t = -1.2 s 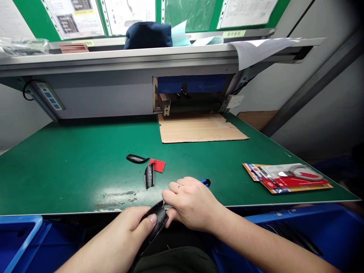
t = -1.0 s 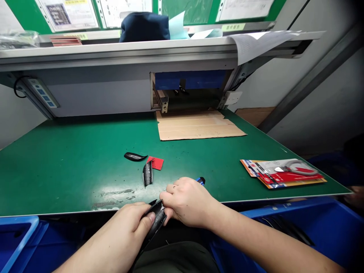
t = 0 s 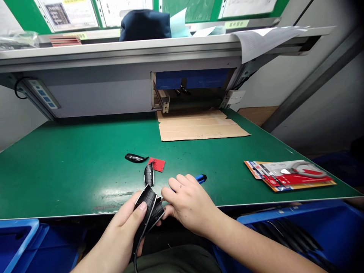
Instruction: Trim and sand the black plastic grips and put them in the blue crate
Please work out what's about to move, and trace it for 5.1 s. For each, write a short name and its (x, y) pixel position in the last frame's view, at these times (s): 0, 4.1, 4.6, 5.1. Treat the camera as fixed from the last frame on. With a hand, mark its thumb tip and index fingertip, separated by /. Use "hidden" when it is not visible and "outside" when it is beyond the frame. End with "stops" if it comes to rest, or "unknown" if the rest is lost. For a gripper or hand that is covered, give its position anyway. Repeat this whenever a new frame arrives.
blue utility knife: (196, 180) hidden hidden outside
pair of black plastic grips: (148, 211) outside hidden hidden

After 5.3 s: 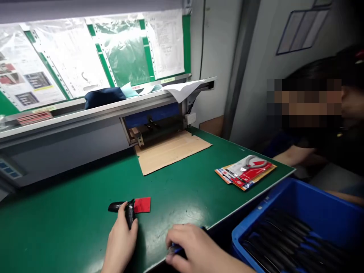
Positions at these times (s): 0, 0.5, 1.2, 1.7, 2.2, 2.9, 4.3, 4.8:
blue utility knife: (179, 248) (159, 209) (156, 205) (165, 205) (165, 207) (168, 210) (176, 198) (155, 182)
curved black plastic grip: (130, 213) (124, 221) (125, 225) (127, 226) (125, 230) (124, 231) hidden hidden
curved black plastic grip: (117, 206) (117, 206) (117, 206) (117, 206) (117, 206) (117, 206) (121, 203) (117, 191)
left hand: (136, 214)/(130, 201) (131, 215)/(129, 213) (130, 230)/(125, 217) (130, 229)/(126, 216) (130, 233)/(124, 220) (129, 234)/(124, 220) (122, 206)/(126, 201) unknown
right hand: (171, 256)/(171, 251) (138, 232)/(138, 223) (133, 233)/(139, 214) (135, 234)/(149, 222) (135, 239)/(149, 224) (136, 240)/(153, 228) (149, 209)/(154, 204) (152, 188)/(154, 188)

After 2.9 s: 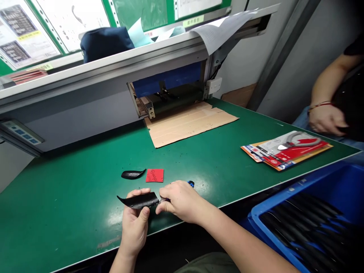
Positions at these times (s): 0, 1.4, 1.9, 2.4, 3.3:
blue utility knife: (187, 186) (196, 174) (172, 156) (152, 141) (159, 144)
curved black plastic grip: (139, 201) hidden hidden (117, 159) (116, 161)
curved black plastic grip: (133, 174) (134, 175) (129, 163) (125, 152) (132, 156)
left hand: (145, 205)/(138, 191) (136, 178)/(139, 173) unknown
right hand: (152, 211)/(168, 201) (166, 183)/(169, 178) (169, 163)/(169, 163) (133, 154)/(137, 142) (136, 156)/(146, 157)

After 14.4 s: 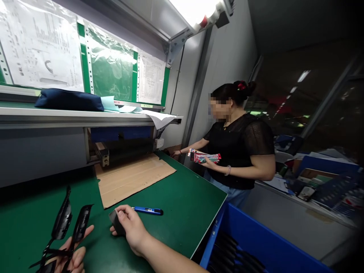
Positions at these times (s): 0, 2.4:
red sanding pad: (117, 222) (92, 239)
right hand: (119, 210)/(115, 211) (91, 249)/(89, 234)

